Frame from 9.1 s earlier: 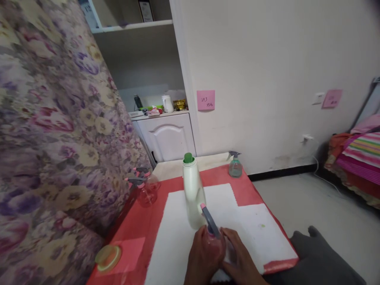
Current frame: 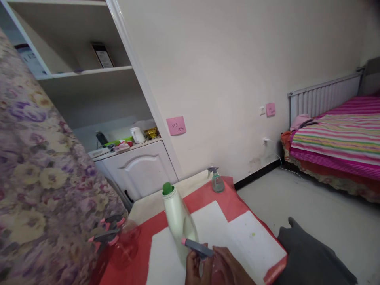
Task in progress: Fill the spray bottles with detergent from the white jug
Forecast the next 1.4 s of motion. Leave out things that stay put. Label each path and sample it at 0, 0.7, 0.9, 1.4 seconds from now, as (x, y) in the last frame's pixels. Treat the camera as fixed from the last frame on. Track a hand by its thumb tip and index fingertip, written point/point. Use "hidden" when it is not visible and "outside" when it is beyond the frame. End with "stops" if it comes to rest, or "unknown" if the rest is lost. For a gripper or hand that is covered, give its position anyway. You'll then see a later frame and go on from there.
clear pink spray bottle: (217, 273) (217, 277) (218, 278) outside
grey and pink trigger spray head: hidden (192, 247) (193, 248) (192, 271)
right hand: (219, 273)/(213, 251) outside/(215, 251) outside/(215, 252) outside/(218, 256)

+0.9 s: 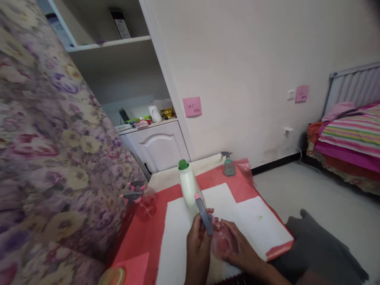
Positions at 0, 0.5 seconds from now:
clear pink spray bottle: (222, 241) (227, 248)
grey and pink trigger spray head: (204, 215) (204, 230)
left hand: (211, 224)/(210, 213) (211, 243)/(212, 225)

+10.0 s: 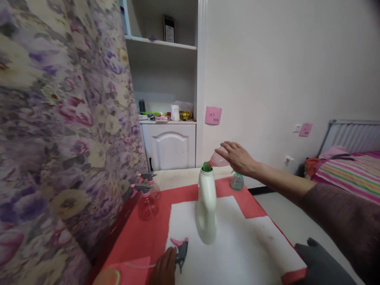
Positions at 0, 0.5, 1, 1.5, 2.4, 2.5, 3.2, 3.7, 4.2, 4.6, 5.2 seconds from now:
clear pink spray bottle: (220, 159) (245, 220) (238, 248) (239, 247) (240, 247) (240, 248) (241, 249) (239, 250) (247, 250) stops
grey and pink trigger spray head: (181, 251) (181, 251) (185, 237) (199, 220) (234, 217) stops
right hand: (232, 160)/(216, 151) (248, 226)/(243, 203) (242, 265)/(240, 230) (242, 265)/(240, 228) (242, 265)/(239, 228) (242, 265)/(239, 227) (242, 265)/(239, 228) (241, 266)/(238, 229) (249, 239)/(244, 220) (247, 234)/(238, 226) (248, 233)/(245, 230)

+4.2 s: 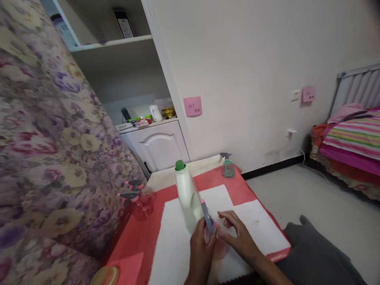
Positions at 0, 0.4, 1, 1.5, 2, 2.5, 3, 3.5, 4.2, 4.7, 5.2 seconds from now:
left hand: (215, 227)/(214, 221) (212, 234)/(211, 219) (214, 233)/(210, 220) (204, 219)/(207, 219) (212, 215)/(210, 221) (211, 218)/(210, 223) (212, 219)/(210, 224) (212, 217)/(210, 223) (212, 218)/(209, 224) (210, 217)/(209, 221) (216, 238)/(211, 223)
right hand: (221, 234)/(218, 215) (216, 230)/(206, 224) (218, 229)/(212, 227) (212, 231)/(214, 226) (214, 229)/(215, 226) (212, 227)/(213, 225) (210, 228)/(214, 221) (211, 228)/(209, 221) (211, 227)/(210, 223) (216, 241)/(210, 222) (221, 253)/(217, 223)

